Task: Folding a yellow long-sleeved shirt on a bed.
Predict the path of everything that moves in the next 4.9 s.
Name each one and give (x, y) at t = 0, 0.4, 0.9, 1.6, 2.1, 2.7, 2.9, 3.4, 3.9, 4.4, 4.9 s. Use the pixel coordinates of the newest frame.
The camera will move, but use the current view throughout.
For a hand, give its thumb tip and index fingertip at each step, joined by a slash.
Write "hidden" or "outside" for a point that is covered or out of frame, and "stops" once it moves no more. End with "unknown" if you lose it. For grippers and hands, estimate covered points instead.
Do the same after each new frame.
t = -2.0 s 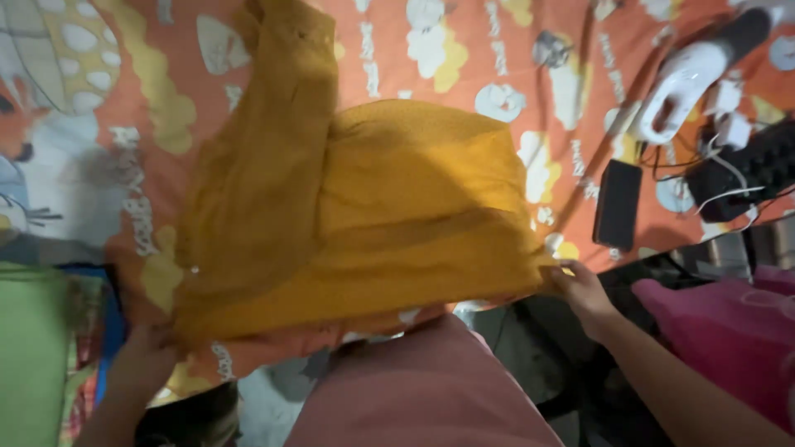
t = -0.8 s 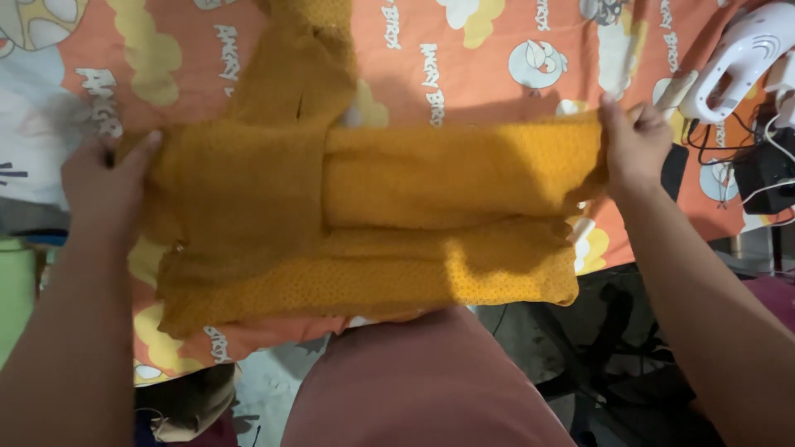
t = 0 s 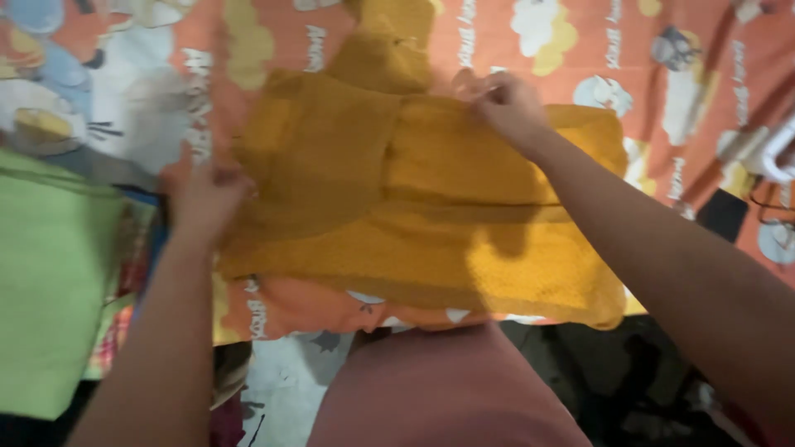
mustard yellow long-sleeved shirt: (420, 199) (418, 200) (423, 198) (425, 188) (440, 185) (439, 189) (444, 187) (435, 187) (437, 185) (431, 186) (429, 178)
left hand: (244, 177)/(230, 169) (273, 230)/(238, 208) (265, 232)/(231, 208) (270, 232)/(246, 221) (267, 229)/(264, 204) (268, 244)/(268, 233) (277, 251)/(274, 227) (374, 242)/(379, 201) (389, 277)/(375, 192) (282, 98)/(254, 70) (256, 73)/(234, 72)
right hand: (481, 96)/(483, 89) (392, 45)/(420, 36) outside (612, 167)/(597, 150) (595, 238)/(588, 237) (631, 262)/(619, 248) (617, 255)/(613, 236) (608, 257)/(605, 250) (604, 266)/(610, 217) (603, 159)/(627, 104) (643, 132)/(653, 125)

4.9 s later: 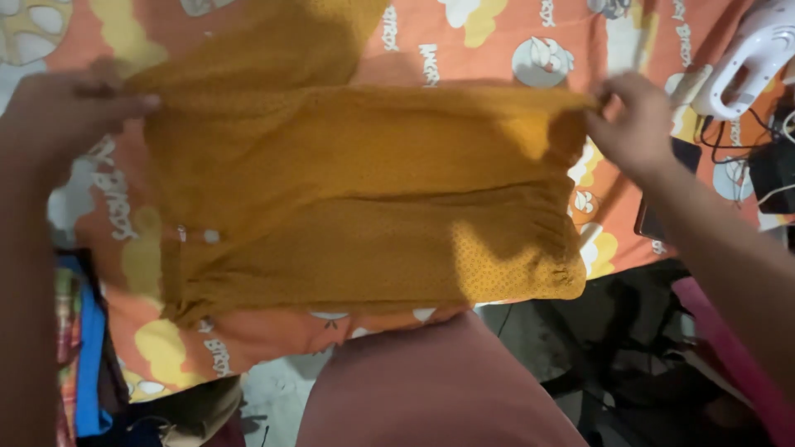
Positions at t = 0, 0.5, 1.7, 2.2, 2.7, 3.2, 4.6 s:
mustard yellow long-sleeved shirt: (370, 199) (372, 232) (362, 242) (389, 237) (397, 228) (390, 229) (396, 233)
left hand: (154, 118)/(132, 118) (180, 255)/(162, 255) (214, 268)/(207, 200) (243, 282)/(259, 235) (247, 231)/(241, 233) (298, 234)/(271, 195) (525, 183)/(522, 148)
right hand: (585, 112)/(594, 104) (584, 218)/(570, 206) outside/(309, 419) (553, 209)/(544, 183) (604, 210)/(620, 181) (578, 206)/(607, 196) (556, 225)/(564, 222)

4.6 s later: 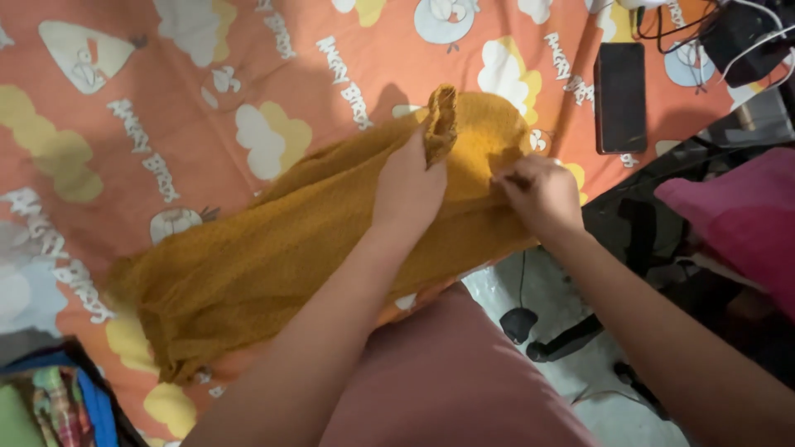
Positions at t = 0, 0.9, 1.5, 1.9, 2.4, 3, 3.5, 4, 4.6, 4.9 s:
mustard yellow long-sleeved shirt: (338, 242) (331, 236) (330, 237) (331, 238) (337, 234) (336, 234) (336, 242) (311, 246) (337, 235) (332, 238)
left hand: (439, 155)/(428, 119) (423, 157)/(407, 118) (427, 157)/(411, 118) (436, 148)/(425, 109) (476, 143)/(459, 95) (449, 152)/(441, 108) (322, 177)/(318, 141) (349, 170)/(333, 128) (475, 211)/(444, 159) (435, 244)/(419, 192)
right hand: (498, 181)/(506, 175) (465, 178)/(466, 169) (473, 180)/(473, 175) (484, 200)/(488, 193) (482, 214)/(496, 199) (478, 190)/(501, 185) (538, 209)/(545, 214) (428, 242)/(426, 230) (570, 141)/(561, 151) (482, 179)/(506, 173)

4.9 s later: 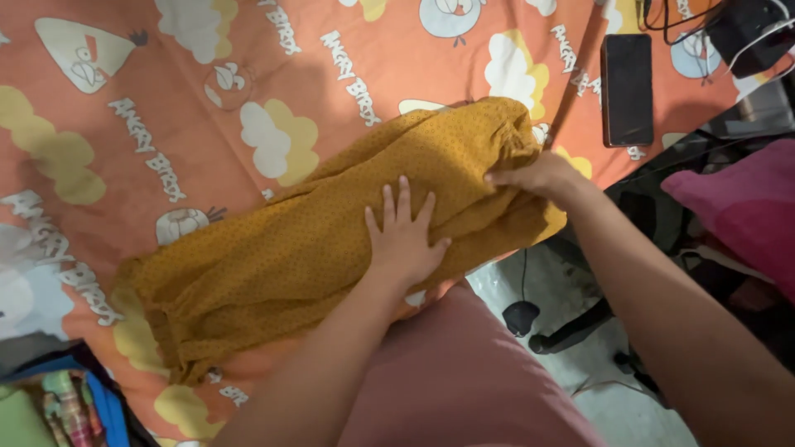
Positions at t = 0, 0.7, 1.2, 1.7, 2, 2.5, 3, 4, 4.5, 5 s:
mustard yellow long-sleeved shirt: (342, 238) (336, 232) (350, 236) (354, 235) (358, 232) (407, 208) (355, 218) (356, 248) (306, 328) outside
left hand: (448, 243)/(430, 191) (394, 154)/(399, 145) (421, 196)/(368, 171) (455, 170)/(435, 153) (450, 161)/(395, 123) (506, 149)/(464, 103) (307, 225)/(306, 221) (355, 282)/(345, 286) (302, 376)/(305, 339) outside
right hand: (492, 177)/(515, 170) (445, 207)/(449, 148) (480, 193)/(492, 169) (488, 174)/(495, 184) (490, 190)/(494, 172) (528, 142)/(530, 118) (360, 294)/(332, 250) (332, 226)/(319, 203) (318, 265)/(313, 250) outside

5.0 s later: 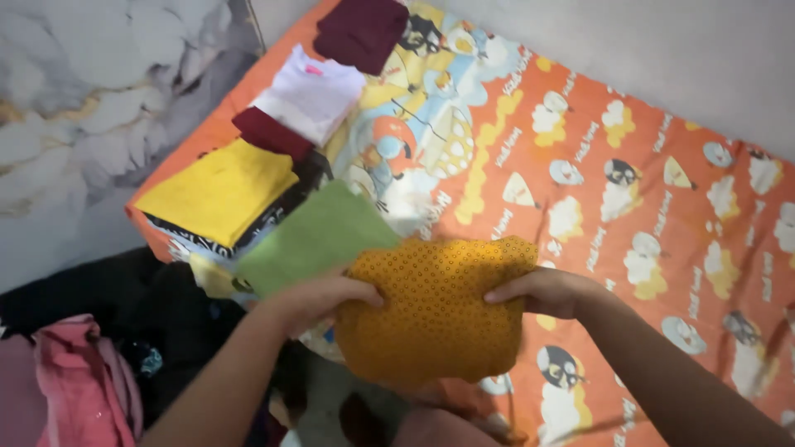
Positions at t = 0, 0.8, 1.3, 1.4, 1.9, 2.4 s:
mustard yellow long-sleeved shirt: (432, 308) (388, 117) (384, 144) (384, 145) (377, 146) (373, 152)
left hand: (379, 294)/(386, 269) (338, 134)/(355, 130) (350, 148)/(338, 157) (349, 153)/(339, 155) (345, 172)/(318, 160) (266, 226)/(249, 207)
right hand: (491, 294)/(475, 283) (421, 163)/(411, 141) (412, 160)/(421, 181) (399, 168)/(406, 187) (393, 188)/(407, 191) (407, 207)/(414, 200)

